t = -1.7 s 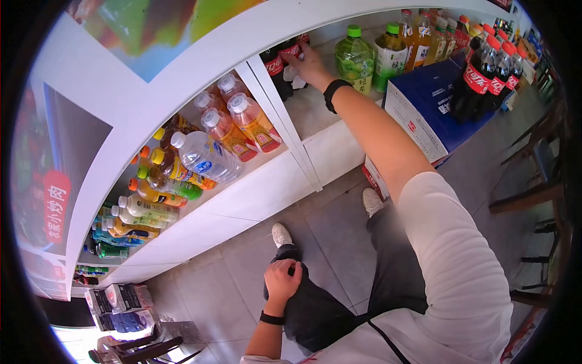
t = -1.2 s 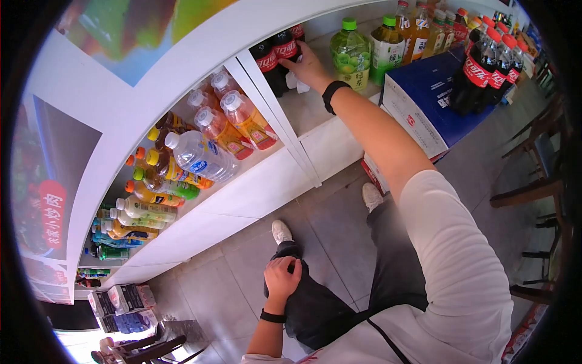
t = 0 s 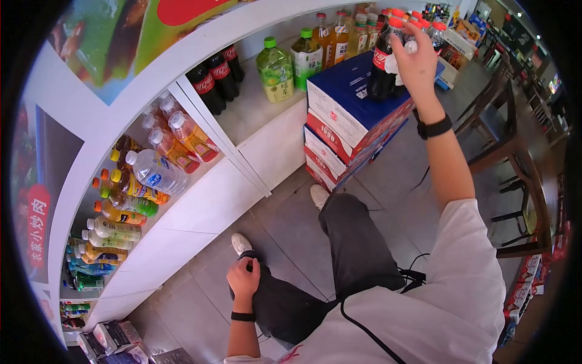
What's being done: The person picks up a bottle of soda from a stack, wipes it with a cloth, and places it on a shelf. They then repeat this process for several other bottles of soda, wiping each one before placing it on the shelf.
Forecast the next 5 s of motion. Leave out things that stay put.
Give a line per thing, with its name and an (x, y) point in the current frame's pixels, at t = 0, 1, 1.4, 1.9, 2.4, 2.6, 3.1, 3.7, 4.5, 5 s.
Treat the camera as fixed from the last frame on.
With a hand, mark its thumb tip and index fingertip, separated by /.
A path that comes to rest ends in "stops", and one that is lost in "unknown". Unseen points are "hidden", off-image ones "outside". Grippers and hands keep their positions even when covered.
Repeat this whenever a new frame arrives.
white cloth: (394, 64) (262, 96) (248, 76) (256, 116) (242, 113) (240, 111) (243, 103) (274, 139) (395, 93) (262, 128)
red-capped cola bottle: (383, 60) (251, 101) (247, 80) (246, 77) (242, 69) (240, 68) (242, 62) (237, 65) stops
red-capped cola bottle: (404, 59) (404, 59) (404, 59) (404, 59) (404, 59) (404, 59) (404, 59) (404, 59) (403, 60) (253, 95)
right hand: (392, 37)/(404, 23) (242, 86)/(246, 66) (231, 52)/(238, 44) (240, 96)/(253, 87) (239, 89)/(252, 84) (238, 89)/(250, 81) (240, 83)/(249, 78) (259, 111)/(261, 101) (390, 64)/(415, 55) (245, 111)/(258, 86)

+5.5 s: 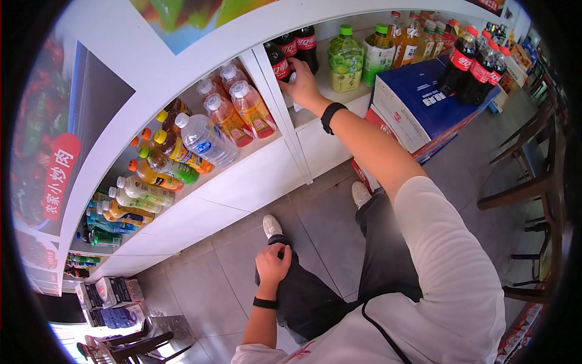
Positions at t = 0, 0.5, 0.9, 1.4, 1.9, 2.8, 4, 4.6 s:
white cloth: (296, 95) (298, 104) (320, 117) (466, 64) (455, 79) (312, 84) (362, 114) (484, 77)
red-capped cola bottle: (460, 61) (460, 61) (460, 61) (459, 68) (453, 57) (306, 65) (297, 62) (297, 62)
right hand: (276, 83)/(289, 61) (276, 91)/(285, 67) (306, 98)/(315, 70) (461, 33)/(474, 19) (447, 51)/(461, 34) (296, 67)/(312, 40) (348, 91)/(352, 64) (485, 49)/(493, 35)

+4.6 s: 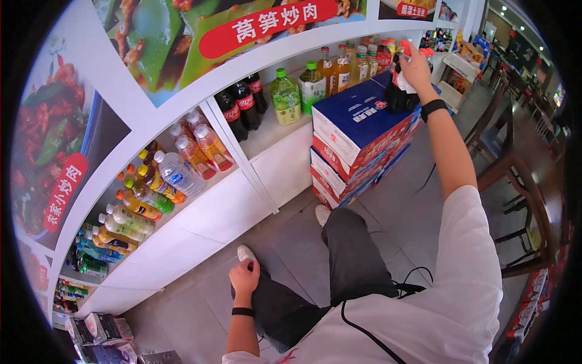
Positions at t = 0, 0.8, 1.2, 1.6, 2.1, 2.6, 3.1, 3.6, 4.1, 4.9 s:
white cloth: (405, 82) (294, 115) (269, 103) (278, 99) (272, 95) (266, 94) (266, 88) (327, 158) (421, 179) (414, 89)
red-capped cola bottle: (398, 80) (283, 126) (267, 114) (266, 114) (263, 105) (263, 101) (263, 99) (260, 94) stops
right hand: (401, 57)/(408, 42) (278, 102)/(286, 90) (252, 92)/(260, 77) (249, 95)/(259, 84) (249, 86)/(262, 77) (248, 78)/(255, 70) (249, 73)/(250, 65) (308, 137)/(310, 137) (413, 157)/(416, 148) (412, 65)/(417, 52)

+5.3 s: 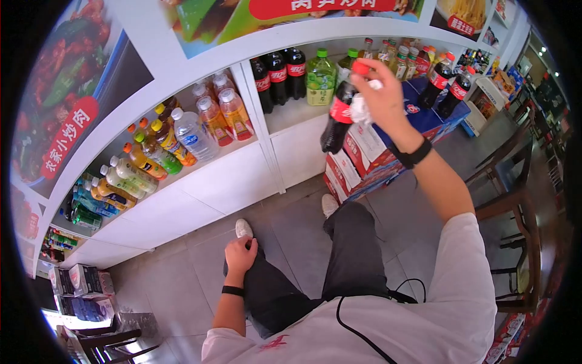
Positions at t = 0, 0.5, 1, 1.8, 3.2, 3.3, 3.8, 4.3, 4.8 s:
white cloth: (361, 107) (267, 93) (286, 127) (359, 94) (301, 99) (291, 98) (296, 114) (365, 104) (454, 101)
red-capped cola bottle: (342, 110) (266, 97) stops
red-capped cola bottle: (437, 81) (437, 81) (437, 81) (437, 81) (293, 89) (286, 85) stops
right hand: (354, 78)/(357, 64) (258, 77)/(262, 62) (270, 110)/(279, 90) (355, 76)/(366, 61) (288, 86)/(301, 63) (281, 85)/(293, 63) (283, 101)/(291, 81) (359, 82)/(372, 68) (451, 79)/(465, 78)

